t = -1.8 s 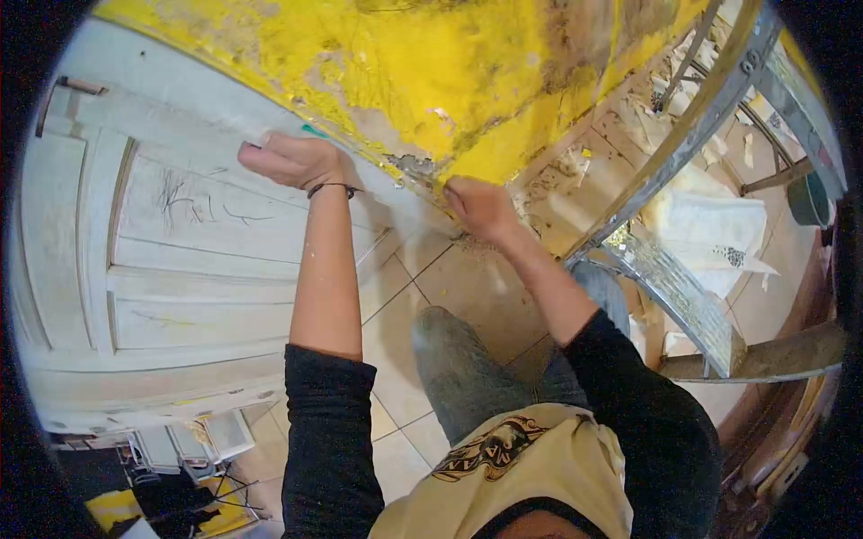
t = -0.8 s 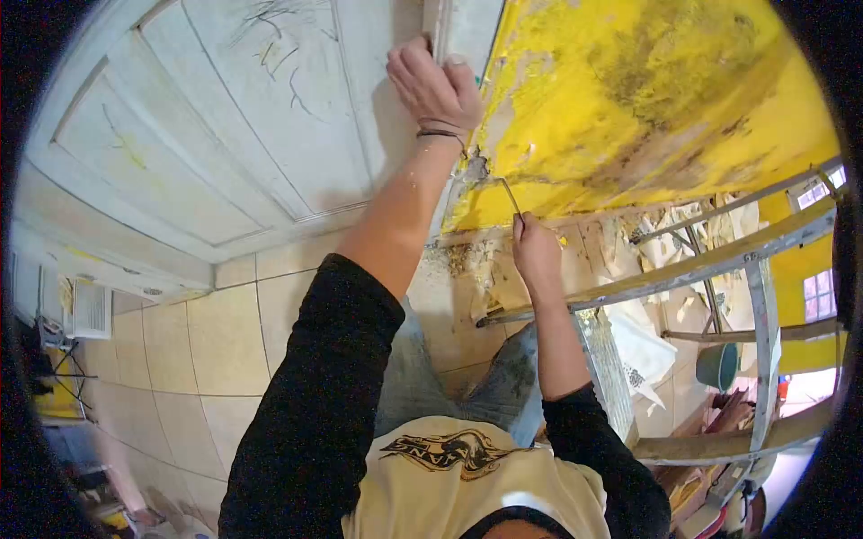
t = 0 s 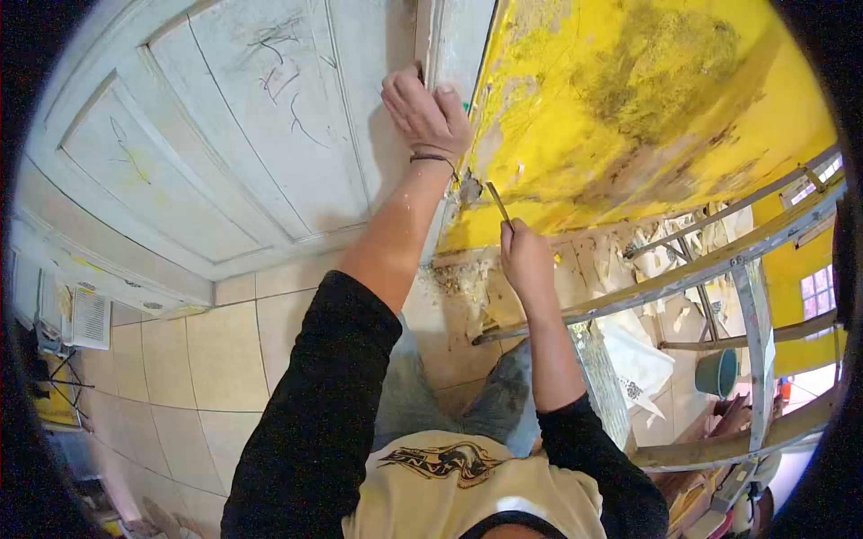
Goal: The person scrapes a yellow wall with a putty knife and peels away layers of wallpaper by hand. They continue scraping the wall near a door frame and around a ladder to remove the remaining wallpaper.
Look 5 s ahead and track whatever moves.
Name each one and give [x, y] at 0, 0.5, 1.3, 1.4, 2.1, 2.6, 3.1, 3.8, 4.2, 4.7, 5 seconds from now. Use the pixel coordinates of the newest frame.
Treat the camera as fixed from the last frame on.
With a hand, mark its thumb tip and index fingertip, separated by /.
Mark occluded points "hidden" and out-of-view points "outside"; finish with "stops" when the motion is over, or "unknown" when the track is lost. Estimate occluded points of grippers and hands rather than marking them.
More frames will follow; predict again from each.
metal putty knife with patterned handle: [503, 213] [479, 195] [475, 198] [477, 200] [462, 203] [476, 202] [492, 218] [497, 220] [503, 225] [497, 220] [498, 211]
right hand: [505, 224]/[512, 236] [479, 208]/[479, 215] [474, 213]/[474, 221] [476, 214]/[480, 223] [460, 210]/[462, 216] [480, 215]/[478, 222] [496, 226]/[492, 234] [500, 226]/[499, 233] [504, 229]/[505, 236] [498, 224]/[499, 234] [499, 222]/[495, 232]

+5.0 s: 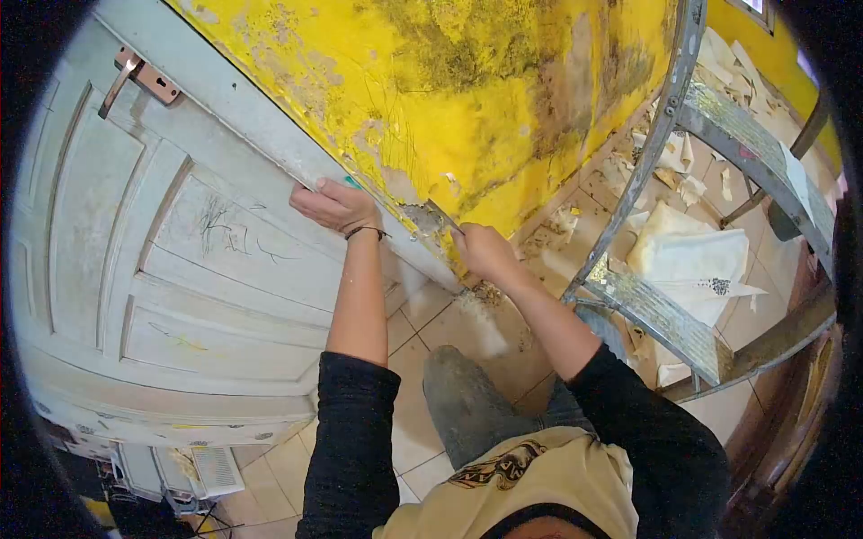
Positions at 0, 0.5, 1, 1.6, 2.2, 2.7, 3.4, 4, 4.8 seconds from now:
metal putty knife with patterned handle: [450, 225] [394, 177] [390, 176] [407, 186] [388, 174] [383, 158] [376, 175] [378, 179] [385, 165]
right hand: [454, 235]/[463, 241] [405, 196]/[417, 197] [396, 187]/[400, 186] [403, 199]/[399, 207] [382, 187]/[387, 191] [387, 174]/[400, 174] [370, 191]/[373, 197] [382, 199]/[387, 187] [405, 180]/[401, 142]

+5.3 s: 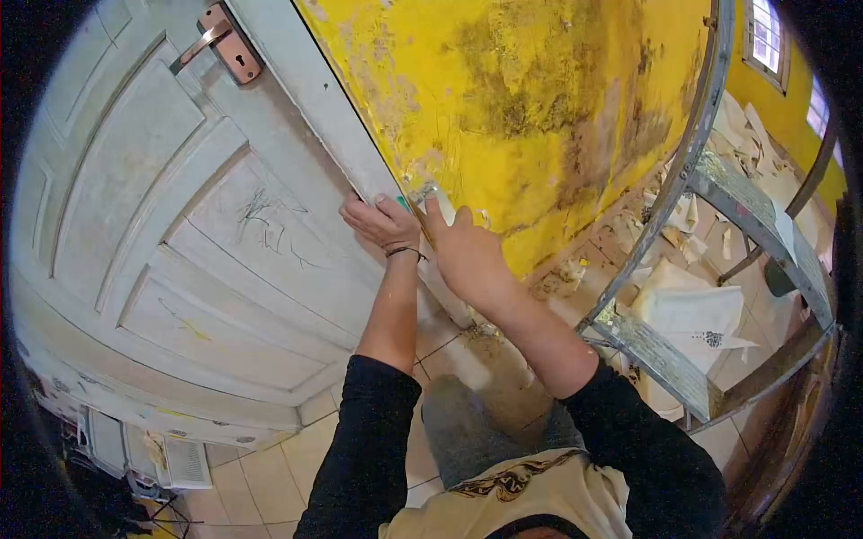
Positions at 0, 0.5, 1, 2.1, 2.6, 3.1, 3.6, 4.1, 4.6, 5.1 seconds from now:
metal putty knife with patterned handle: [437, 206] [433, 169] [430, 173] [445, 200] [418, 171] [429, 159] [426, 159] [419, 170] [411, 170] [427, 171]
right hand: [447, 240]/[435, 193] [446, 211]/[439, 173] [445, 215]/[438, 179] [451, 226]/[468, 183] [454, 201]/[442, 164] [471, 172]/[445, 154] [447, 155]/[430, 154] [447, 169]/[429, 172] [446, 176]/[430, 169] [470, 178]/[450, 168]

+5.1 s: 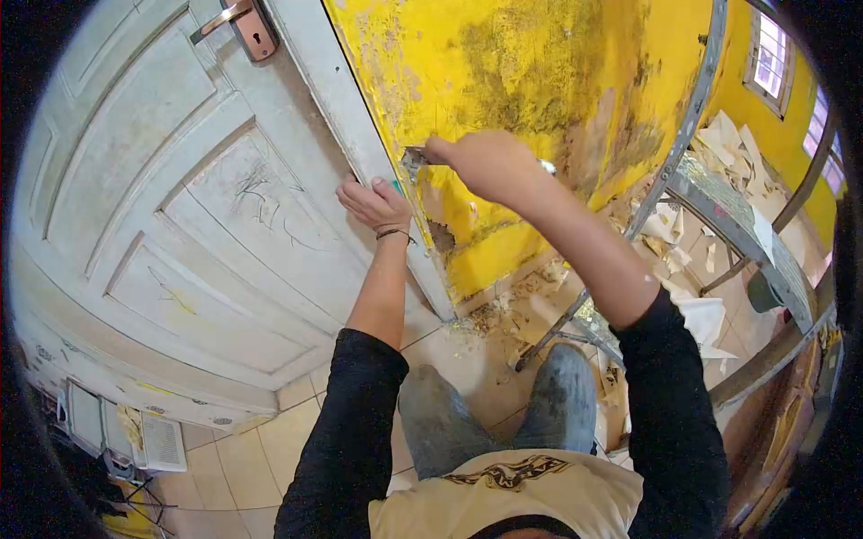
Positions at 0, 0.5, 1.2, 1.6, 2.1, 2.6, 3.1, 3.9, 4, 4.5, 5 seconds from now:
metal putty knife with patterned handle: [423, 156] [459, 214] [473, 114] [472, 183] [484, 171] [453, 223] [451, 209] [446, 228] [458, 223] [466, 228] [454, 240]
right hand: [462, 166]/[445, 155] [475, 234]/[474, 222] [445, 169]/[449, 168] [465, 193]/[459, 188] [453, 207]/[455, 206] [468, 242]/[470, 232] [467, 230]/[470, 224] [451, 245]/[454, 239] [461, 250]/[463, 242] [466, 253]/[470, 247] [460, 260]/[465, 253]

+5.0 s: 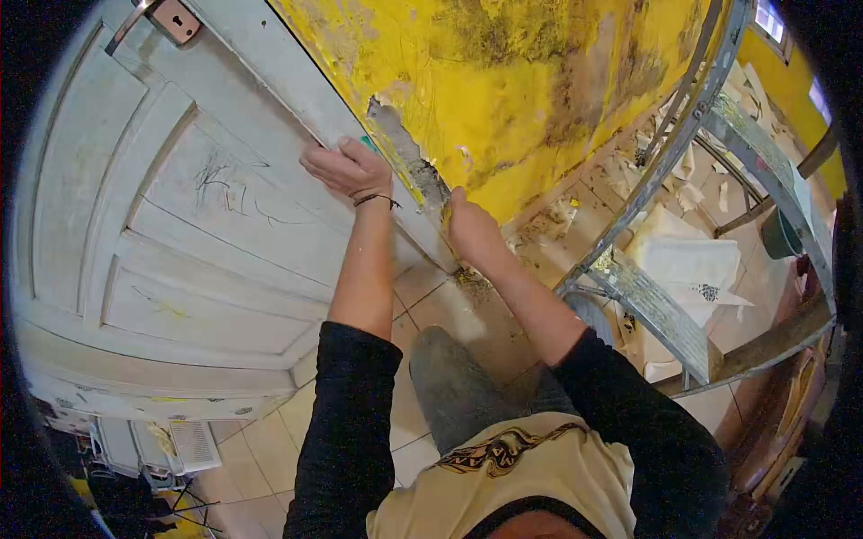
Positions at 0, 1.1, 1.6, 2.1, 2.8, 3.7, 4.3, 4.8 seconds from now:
metal putty knife with patterned handle: [446, 193] [470, 188] [470, 192] [464, 200] [439, 250] [439, 230] [447, 231] [458, 216]
right hand: [456, 215]/[461, 205] [465, 218]/[473, 204] [473, 212]/[479, 202] [466, 217]/[471, 208] [444, 213]/[434, 225] [429, 211]/[437, 222] [434, 213]/[445, 221] [444, 216]/[464, 216]

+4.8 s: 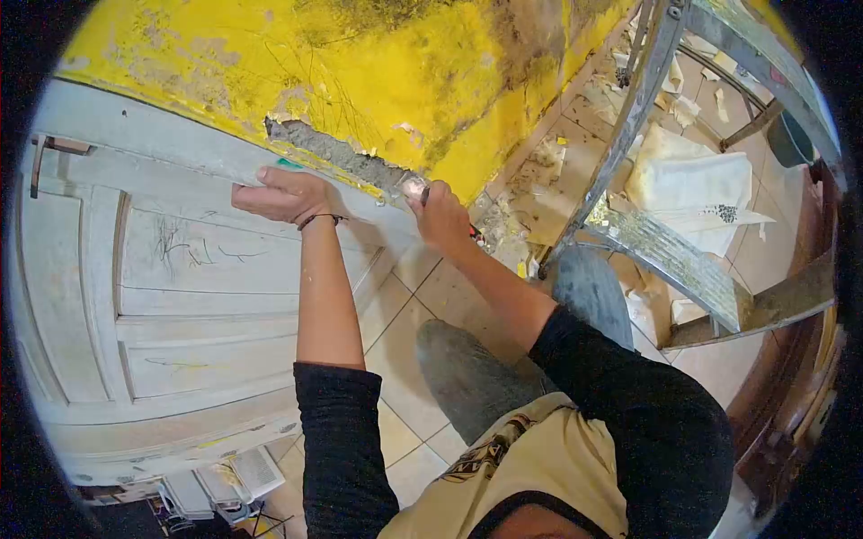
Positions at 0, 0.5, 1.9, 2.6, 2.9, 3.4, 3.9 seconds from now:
metal putty knife with patterned handle: [425, 197] [415, 222] [498, 295] [416, 208] [508, 308] [460, 247] [358, 108]
left hand: [260, 166]/[244, 179] [261, 163]/[248, 177] [260, 165]/[244, 179] [423, 295]/[412, 280] [417, 355]/[431, 349] [464, 349]/[436, 333] [468, 349]/[431, 328]
right hand: [409, 200]/[432, 194] [415, 188]/[410, 206] [483, 271]/[484, 279] [423, 212]/[432, 208] [486, 289]/[491, 306] [471, 270]/[468, 249] [378, 140]/[358, 104]

